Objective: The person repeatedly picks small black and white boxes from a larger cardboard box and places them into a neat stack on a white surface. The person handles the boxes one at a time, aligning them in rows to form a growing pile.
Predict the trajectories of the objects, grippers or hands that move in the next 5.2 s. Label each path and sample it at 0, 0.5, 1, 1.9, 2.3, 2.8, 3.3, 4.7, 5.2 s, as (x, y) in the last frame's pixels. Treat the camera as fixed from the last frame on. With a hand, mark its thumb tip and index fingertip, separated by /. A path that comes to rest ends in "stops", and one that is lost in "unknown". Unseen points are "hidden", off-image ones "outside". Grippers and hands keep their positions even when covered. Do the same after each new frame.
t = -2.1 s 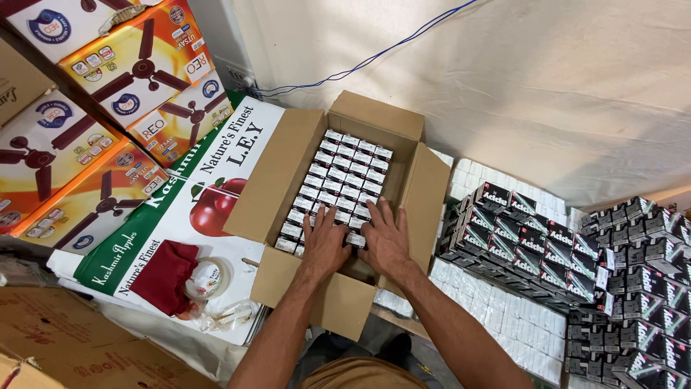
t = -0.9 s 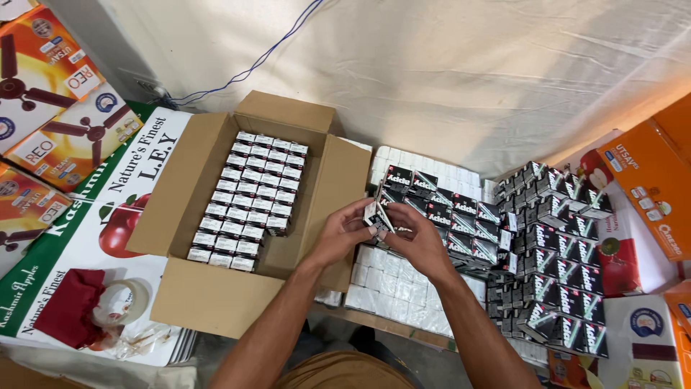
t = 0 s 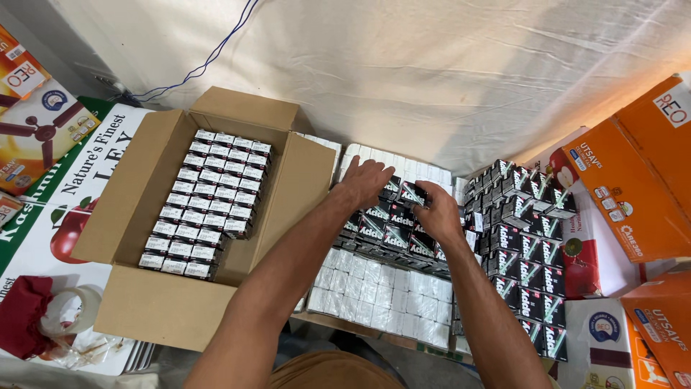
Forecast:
small black and white box: (235, 227) (235, 227) (235, 227) (235, 227) (236, 228) (238, 229) (241, 229) (368, 239) (444, 206)
left hand: (374, 199)/(391, 169) (375, 197)/(390, 174) (378, 198)/(392, 173) (358, 197)/(369, 165) (264, 223)/(268, 199) (221, 241)/(222, 227) (229, 248)/(228, 220) (351, 257)/(356, 226) (409, 227)/(414, 207)
right hand: (417, 209)/(417, 182) (416, 205)/(416, 178) (416, 208)/(417, 179) (404, 193)/(403, 173) (296, 233)/(291, 215) (237, 240)/(237, 229) (234, 242)/(240, 226) (369, 258)/(369, 224) (444, 221)/(450, 195)

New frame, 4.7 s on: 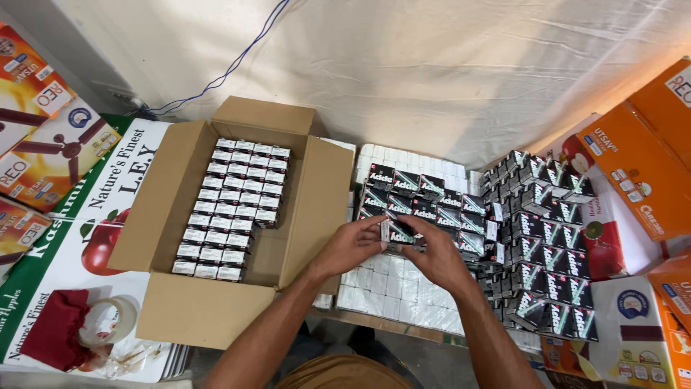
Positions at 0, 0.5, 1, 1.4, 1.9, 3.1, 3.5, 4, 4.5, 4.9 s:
small black and white box: (397, 231) (466, 196) (452, 192) stops
left hand: (384, 249)/(385, 219) (436, 217)/(439, 197) (435, 216)/(437, 197) (435, 215)/(438, 196) (425, 211)/(428, 195) (256, 226)/(257, 219) (256, 226)/(258, 220) (255, 230)/(252, 214) (249, 236)/(247, 213) (253, 237)/(251, 212)
right hand: (402, 248)/(399, 215) (469, 209)/(472, 184) (456, 204)/(456, 181) (456, 206)/(455, 182) (464, 203)/(460, 180) (275, 229)/(269, 221) (274, 227)/(267, 217) (269, 230)/(266, 214) (274, 228)/(267, 214) (269, 233)/(271, 219)

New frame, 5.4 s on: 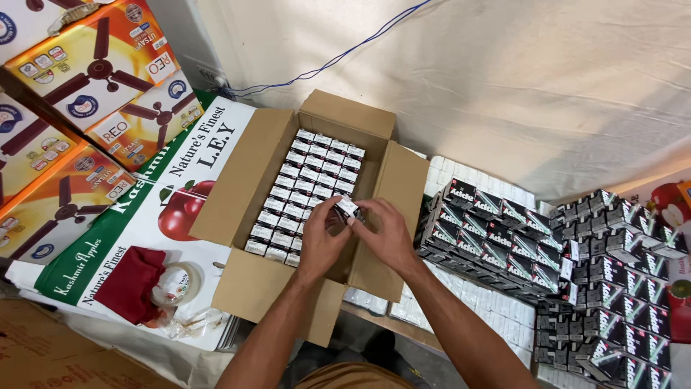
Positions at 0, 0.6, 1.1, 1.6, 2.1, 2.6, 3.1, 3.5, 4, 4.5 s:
small black and white box: (345, 210) (446, 232) (576, 235) (554, 233) (562, 233) stops
left hand: (352, 225)/(340, 197) (448, 246)/(442, 211) (531, 256)/(541, 228) (540, 260)/(544, 233) (522, 250)/(533, 222) (445, 233)/(452, 206) (368, 231)/(370, 221) (322, 205)/(324, 200) (306, 201)/(321, 203) (323, 199)/(323, 197)
right hand: (351, 222)/(354, 204) (453, 250)/(460, 219) (580, 252)/(593, 227) (560, 248)/(563, 224) (572, 248)/(572, 221) (551, 230)/(547, 207) (401, 223)/(397, 205) (345, 216)/(342, 204) (346, 214)/(346, 202) (335, 211)/(349, 176)

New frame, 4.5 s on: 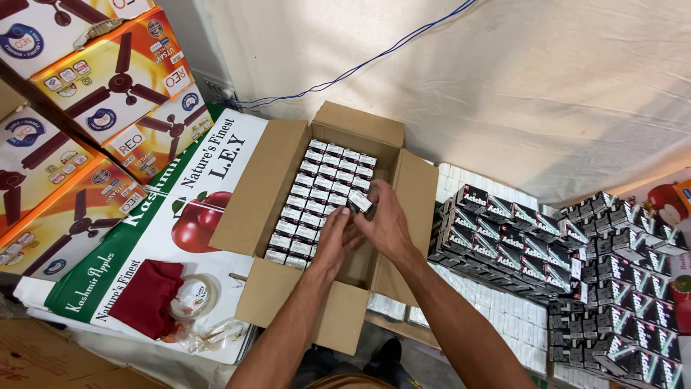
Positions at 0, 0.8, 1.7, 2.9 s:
small black and white box: (362, 201) (455, 226) (475, 215) (471, 217)
left hand: (348, 207)/(344, 205) (440, 219)/(442, 220) (459, 200)/(458, 203) (361, 205)/(363, 199)
right hand: (358, 218)/(371, 184) (457, 236)/(459, 207) (472, 227)/(481, 206) (386, 213)/(382, 207)

